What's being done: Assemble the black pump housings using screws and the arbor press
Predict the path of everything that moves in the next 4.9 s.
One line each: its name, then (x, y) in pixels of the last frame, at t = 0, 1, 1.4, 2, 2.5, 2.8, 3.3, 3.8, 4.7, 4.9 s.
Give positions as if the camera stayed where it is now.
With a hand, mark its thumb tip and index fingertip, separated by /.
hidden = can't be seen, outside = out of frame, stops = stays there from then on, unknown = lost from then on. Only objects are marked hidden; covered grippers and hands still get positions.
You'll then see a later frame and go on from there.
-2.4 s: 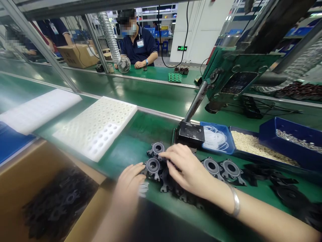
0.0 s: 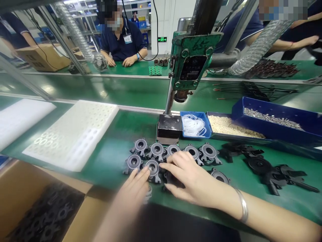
bunch of translucent sealing rings: (147, 194) (124, 187) (129, 198) (158, 193) (169, 197) (154, 196) (171, 210) (173, 209) (189, 218) (179, 209)
translucent sealing ring: hidden hidden hidden hidden (174, 186) (173, 172) stops
translucent sealing ring: hidden hidden hidden hidden hidden hidden hidden hidden (195, 202) (201, 181)
left hand: (143, 189)/(150, 187) (122, 176)/(130, 175) (130, 184)/(136, 181) (154, 189)/(164, 183) (162, 192)/(174, 182) (152, 192)/(165, 183) (166, 196)/(176, 193) (167, 197)/(174, 196) (189, 210)/(194, 204) (187, 212)/(187, 198)
right hand: (167, 184)/(159, 169) (161, 204)/(152, 178) (170, 197)/(162, 170) (175, 190)/(172, 166) (183, 189)/(187, 191) (177, 170)/(181, 174) (179, 168)/(172, 165) (191, 179)/(179, 171) (206, 198)/(212, 203) (208, 178)/(213, 184)

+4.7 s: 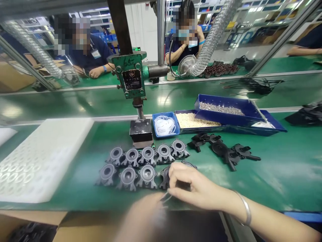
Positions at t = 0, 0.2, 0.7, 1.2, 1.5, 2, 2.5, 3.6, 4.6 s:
bunch of translucent sealing rings: (160, 214) (151, 208) hidden hidden hidden hidden (177, 194) hidden (170, 149)
translucent sealing ring: (166, 196) (171, 175) (171, 176) (169, 174) (170, 174) (167, 171) stops
translucent sealing ring: hidden hidden hidden hidden hidden hidden (180, 188) (186, 173) (187, 170)
left hand: (160, 206)/(166, 198) (158, 208)/(159, 195) (166, 200)/(174, 201) (164, 200)/(167, 202) (164, 198)/(169, 199) (168, 199)/(170, 198) (175, 187)/(181, 185) (190, 194)/(192, 190) (171, 142)/(173, 145)
right hand: (170, 189)/(175, 193) (174, 170)/(178, 175) (177, 169)/(175, 168) (187, 182)/(177, 173) (185, 194)/(175, 186) (178, 186)/(172, 166) (191, 193)/(193, 191) (199, 173)/(188, 164) (193, 186)/(187, 160)

